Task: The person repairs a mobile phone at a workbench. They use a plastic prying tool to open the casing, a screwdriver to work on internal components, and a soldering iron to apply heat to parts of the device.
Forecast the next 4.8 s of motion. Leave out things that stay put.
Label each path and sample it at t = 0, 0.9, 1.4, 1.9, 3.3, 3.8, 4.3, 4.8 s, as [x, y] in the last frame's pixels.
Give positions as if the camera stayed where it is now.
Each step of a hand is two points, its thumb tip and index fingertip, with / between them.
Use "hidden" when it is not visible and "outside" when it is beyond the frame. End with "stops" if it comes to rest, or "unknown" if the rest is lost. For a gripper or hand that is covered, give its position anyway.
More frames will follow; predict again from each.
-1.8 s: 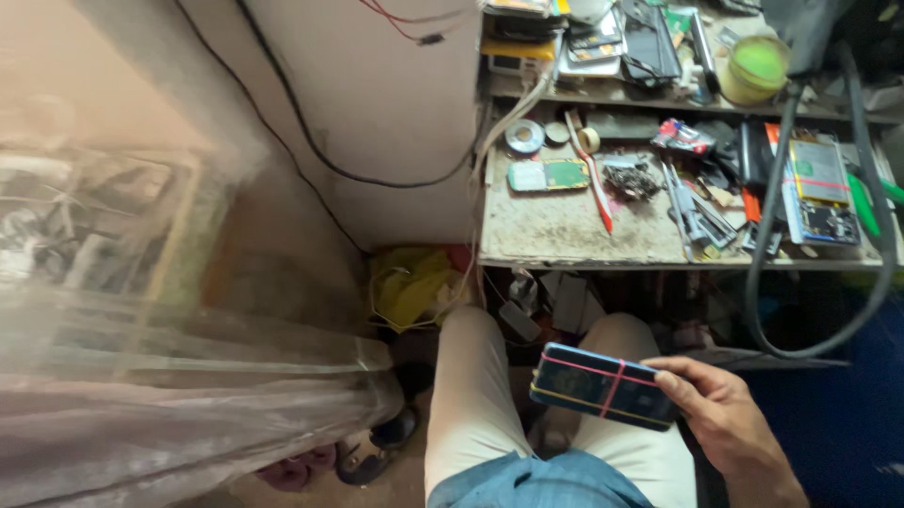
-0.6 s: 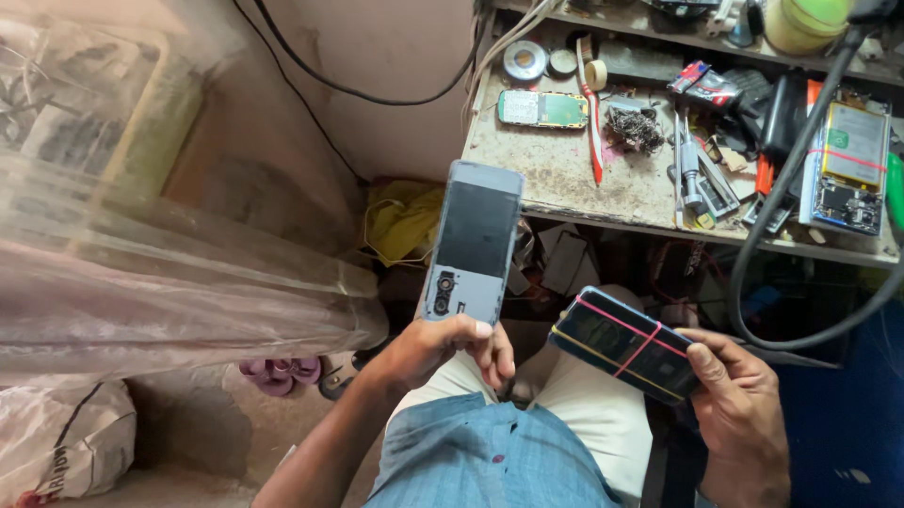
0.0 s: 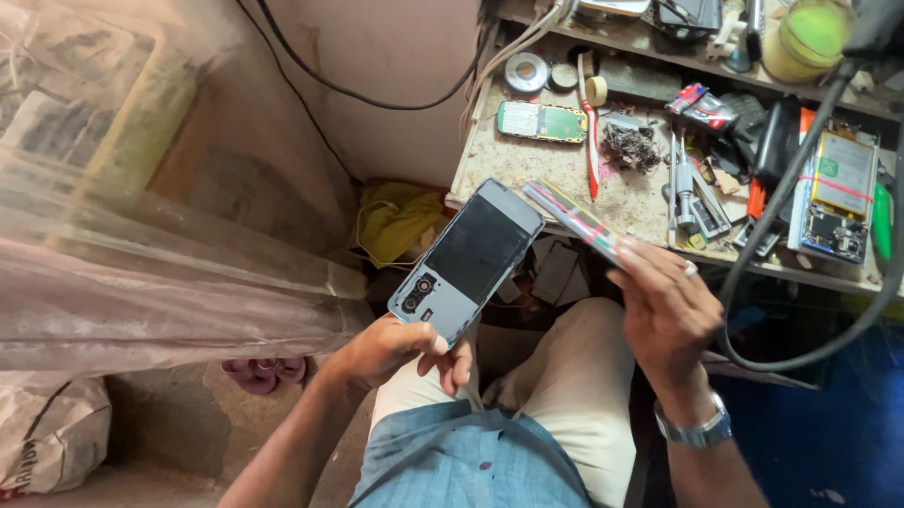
rubber-banded phone with black screen and silver internals: [579, 224] [546, 192] stops
grey phone back cover with black patch: [466, 264] [454, 271] [537, 289] [536, 297] [551, 363] [543, 310] [536, 319] [485, 320]
left hand: [436, 341]/[455, 361] [419, 346]/[439, 365] [463, 325]/[464, 344] [451, 321]/[468, 328] [462, 335]/[463, 321] [462, 337]/[470, 341] [459, 321]/[479, 313] [427, 308]/[442, 305]
right hand: [613, 267]/[625, 250] [564, 246]/[573, 223] [596, 311]/[576, 300] [593, 326]/[572, 308] [588, 354]/[596, 326] [613, 334]/[591, 335] [610, 333]/[587, 342] [585, 349]/[560, 348]

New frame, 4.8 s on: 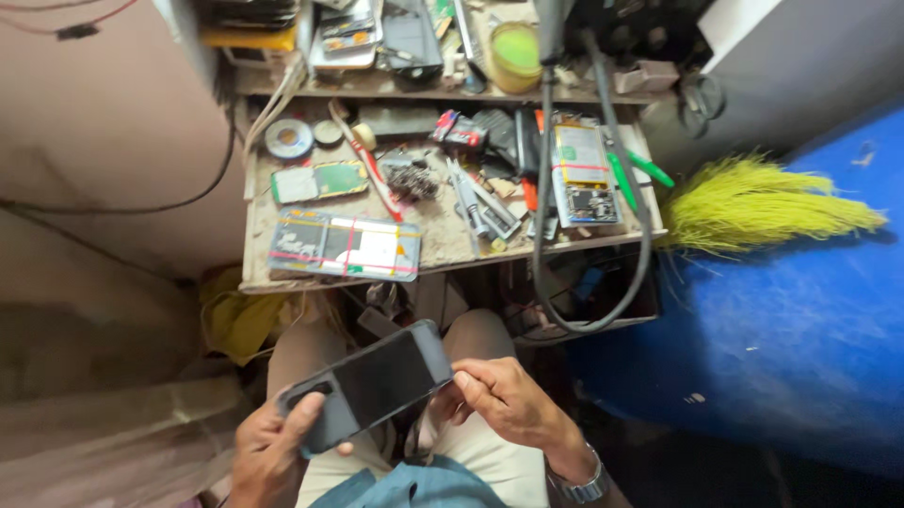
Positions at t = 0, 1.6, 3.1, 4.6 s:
grey phone back cover with black patch: [364, 387] [345, 381] [322, 405] [318, 406]
blue rotary glue remover tool with metal shaft: hidden [677, 225] [476, 431] [459, 453]
left hand: [303, 400]/[323, 387] [296, 411]/[322, 378] [275, 440]/[301, 403] [272, 444]/[296, 407]
right hand: [462, 375]/[444, 382] [694, 211]/[665, 186] [460, 443]/[470, 420] [445, 462]/[453, 430]

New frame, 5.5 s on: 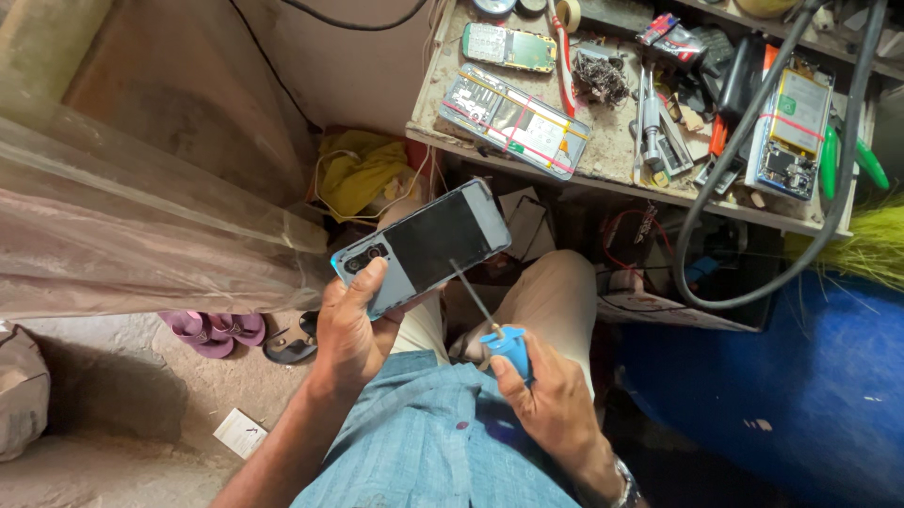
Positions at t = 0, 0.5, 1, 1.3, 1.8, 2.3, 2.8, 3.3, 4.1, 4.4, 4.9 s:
grey phone back cover with black patch: [421, 247] [412, 245] [412, 247] [419, 246] [417, 247] [414, 248] [416, 248] [432, 228] [436, 225] stops
blue rotary glue remover tool with metal shaft: [510, 353] [528, 346] [532, 344] [510, 354] [515, 348] [536, 331] [534, 332] [494, 348] [501, 341] [485, 352] [490, 348]
left hand: [375, 262]/[395, 242] [367, 264]/[387, 241] [367, 264]/[389, 242] [372, 265]/[391, 241] [371, 262]/[392, 239] [369, 265]/[391, 243] [371, 267]/[394, 245] [380, 253]/[404, 236] [388, 253]/[403, 231] stops
right hand: [499, 354]/[506, 330] [511, 349]/[522, 324] [513, 349]/[522, 330] [496, 358]/[508, 330] [500, 349]/[518, 320] [516, 335]/[533, 309] [517, 334]/[537, 306] [475, 354]/[494, 319] [478, 348]/[501, 314] [466, 358]/[490, 322] [467, 358]/[490, 321]

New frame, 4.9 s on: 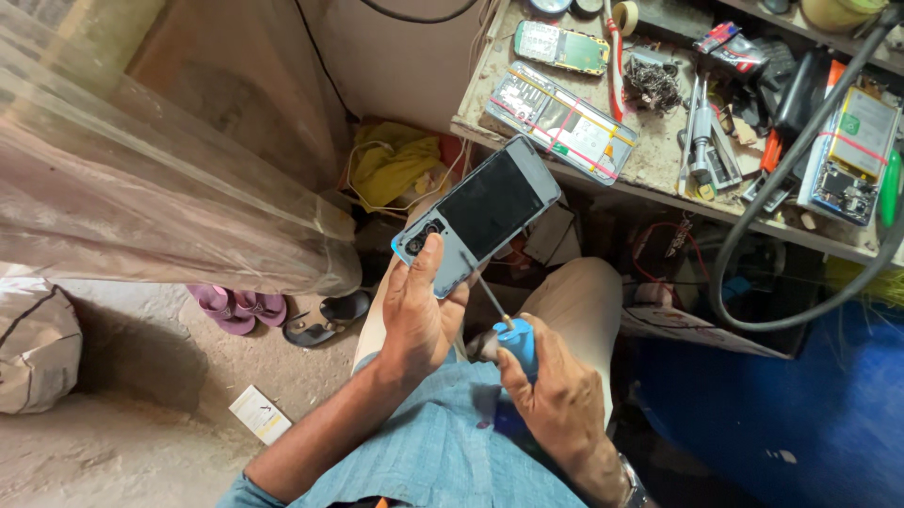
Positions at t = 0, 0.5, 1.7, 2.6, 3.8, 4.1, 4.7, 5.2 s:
grey phone back cover with black patch: [477, 214] [479, 210] [483, 212] [492, 221] [454, 272] [506, 294] [506, 310] [507, 318]
blue rotary glue remover tool with metal shaft: [518, 347] [514, 349] [521, 348] [508, 350] [567, 349] [580, 360] [602, 380] [611, 378]
left hand: [430, 243]/[445, 221] [430, 235]/[447, 213] [435, 231]/[439, 189] [439, 229]/[439, 181] [464, 300]/[474, 270] [481, 328]/[496, 298] [492, 339]/[494, 327] [505, 354]/[518, 331]
right hand: [494, 355]/[520, 321] [494, 357]/[520, 322] [499, 354]/[528, 317] [492, 356]/[523, 316] [553, 359]/[556, 356] [564, 375]/[569, 352] [584, 382]/[576, 385] [596, 381]/[590, 390]

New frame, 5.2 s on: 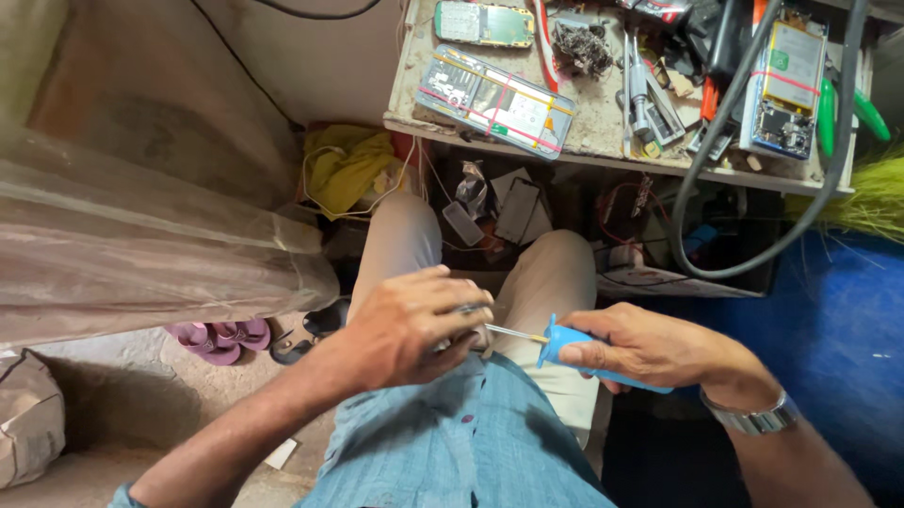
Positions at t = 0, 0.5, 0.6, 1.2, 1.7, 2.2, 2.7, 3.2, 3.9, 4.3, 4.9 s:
grey phone back cover with black patch: [466, 310] [460, 306] [458, 303] [452, 300] [448, 278] [484, 319] [457, 291] [452, 287] [474, 325] [451, 309] [370, 272]
blue rotary glue remover tool with metal shaft: [579, 351] [586, 362] [583, 361] [585, 359] [605, 349] [609, 367] [608, 370] [604, 376] [606, 380] [605, 386] [638, 387]
left hand: [470, 346]/[479, 321] [451, 336]/[456, 322] [448, 331]/[452, 321] [444, 328]/[440, 322] [453, 328]/[467, 288] [476, 364]/[477, 331] [465, 351]/[460, 327] [464, 352]/[451, 327] [454, 381]/[467, 340] [454, 369]/[450, 348] [361, 311]/[355, 319]
right hand: [562, 358]/[562, 366] [570, 359]/[564, 377] [570, 357]/[565, 378] [568, 356]/[577, 378] [592, 345]/[590, 367] [592, 362]/[589, 384] [595, 368]/[586, 389] [594, 371]/[587, 394] [590, 378]/[583, 400] [592, 386]/[584, 406] [623, 375]/[604, 394]

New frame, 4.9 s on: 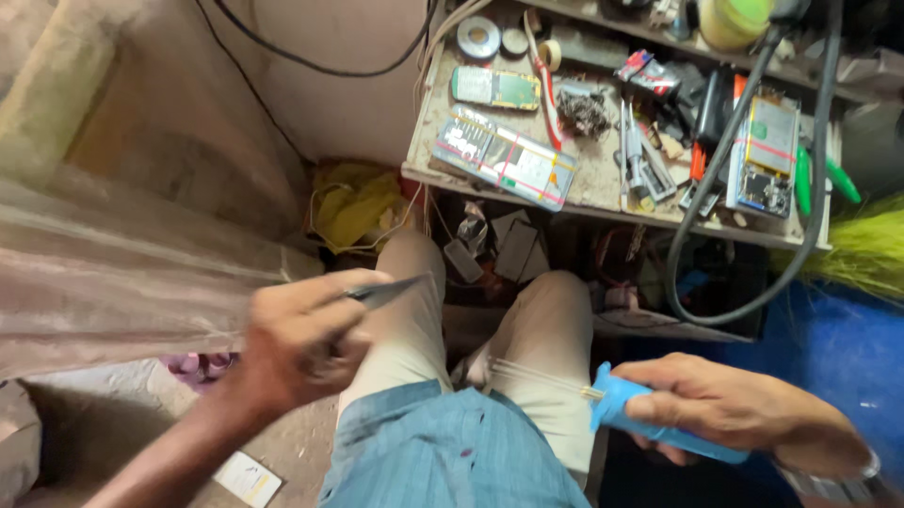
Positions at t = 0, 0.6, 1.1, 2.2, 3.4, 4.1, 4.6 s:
grey phone back cover with black patch: [384, 291] [487, 330] [468, 310] [508, 342] stops
blue rotary glue remover tool with metal shaft: [638, 411] [620, 383] [617, 388] [471, 340] [432, 361] [433, 372] [426, 376]
orange utility knife: [699, 164] [699, 164] [699, 164] [699, 164] [751, 210] [563, 446] [553, 284]
left hand: [373, 328]/[367, 335] [484, 368]/[495, 341] [463, 346]/[465, 328] [490, 310]/[494, 298] [465, 352]/[457, 330] [474, 362]/[468, 346] [467, 371]/[462, 357]
right hand: [625, 397]/[605, 416] [604, 381]/[595, 400] [604, 383]/[597, 406] [476, 365]/[481, 316] [829, 236]/[827, 228] [599, 475]/[547, 476] [558, 306]/[555, 272]

